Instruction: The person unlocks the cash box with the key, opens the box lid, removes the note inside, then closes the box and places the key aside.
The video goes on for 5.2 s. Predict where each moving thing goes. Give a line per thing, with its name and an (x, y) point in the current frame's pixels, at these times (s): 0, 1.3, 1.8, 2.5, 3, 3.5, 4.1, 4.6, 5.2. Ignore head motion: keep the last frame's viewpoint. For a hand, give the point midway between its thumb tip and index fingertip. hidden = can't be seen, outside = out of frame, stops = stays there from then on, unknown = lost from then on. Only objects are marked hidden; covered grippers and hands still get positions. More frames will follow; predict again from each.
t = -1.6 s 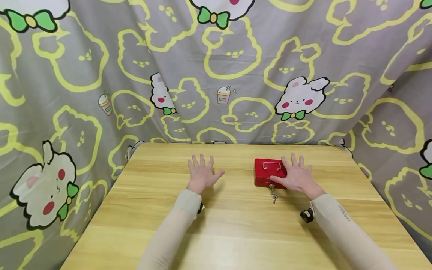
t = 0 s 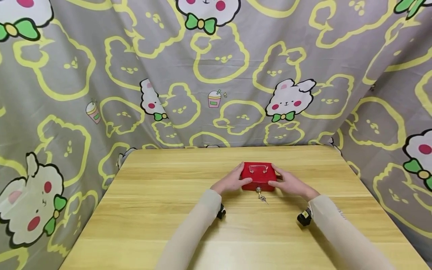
red metal cash box: (259, 176) (221, 179) (211, 179) stops
small silver keys on a ring: (261, 195) (261, 195) (261, 195) (261, 195) (261, 195) (261, 195) (207, 200) stops
left hand: (248, 171) (209, 174) (200, 175) stops
right hand: (271, 173) (231, 174) (222, 175) (223, 174) (226, 191) (217, 193) (212, 197) (209, 197) (208, 197)

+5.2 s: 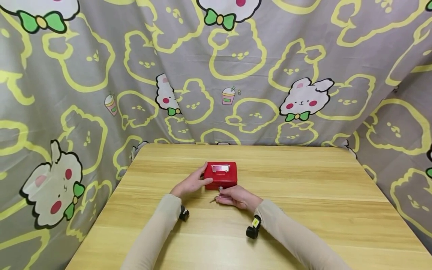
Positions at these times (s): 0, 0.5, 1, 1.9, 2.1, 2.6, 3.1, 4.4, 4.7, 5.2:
right hand: (219, 194) (220, 194) (221, 194) (221, 194) (220, 194) (222, 195) (235, 189) (234, 175) (236, 176) (232, 175)

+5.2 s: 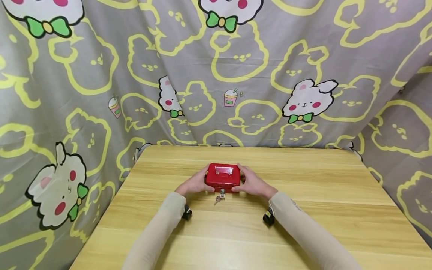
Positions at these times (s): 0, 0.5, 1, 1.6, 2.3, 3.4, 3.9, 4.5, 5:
left hand: (215, 177) (215, 177) (214, 175) (213, 170) (210, 160) (210, 156) (210, 156) (214, 168) (215, 176)
right hand: (234, 176) (233, 175) (233, 175) (234, 172) (238, 160) (241, 151) (241, 152) (242, 158) (234, 172)

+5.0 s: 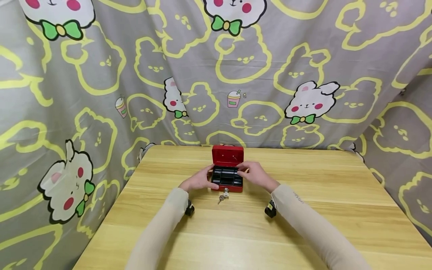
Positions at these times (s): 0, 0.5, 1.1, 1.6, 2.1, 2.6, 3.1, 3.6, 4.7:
black plastic coin tray: (227, 176) (227, 176) (225, 176) (224, 176) (224, 176) (224, 176) (225, 174) (229, 173) (263, 171)
right hand: (237, 171) (230, 177) (227, 179) (226, 179) (225, 180) (225, 180) (225, 178) (231, 176) (265, 176)

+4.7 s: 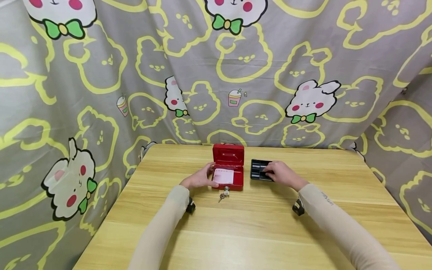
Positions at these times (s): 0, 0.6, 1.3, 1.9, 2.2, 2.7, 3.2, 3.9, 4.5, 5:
right hand: (266, 175) (271, 174) (268, 169) (266, 167) (266, 167) (264, 165) (254, 164) (235, 172) (233, 172) (232, 174)

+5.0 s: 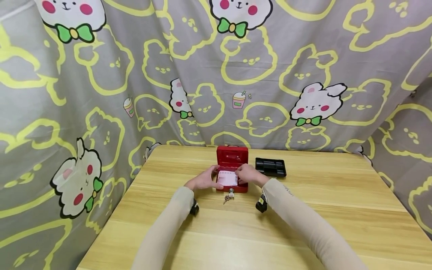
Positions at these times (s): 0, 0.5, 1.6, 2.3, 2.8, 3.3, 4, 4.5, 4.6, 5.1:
folded pink banknote: (228, 178) (228, 177) (230, 171) (237, 168) (255, 167) (277, 169) (300, 171) (300, 175) stops
right hand: (236, 176) (235, 175) (236, 173) (245, 168) (263, 167) (286, 169) (310, 171) (309, 176) stops

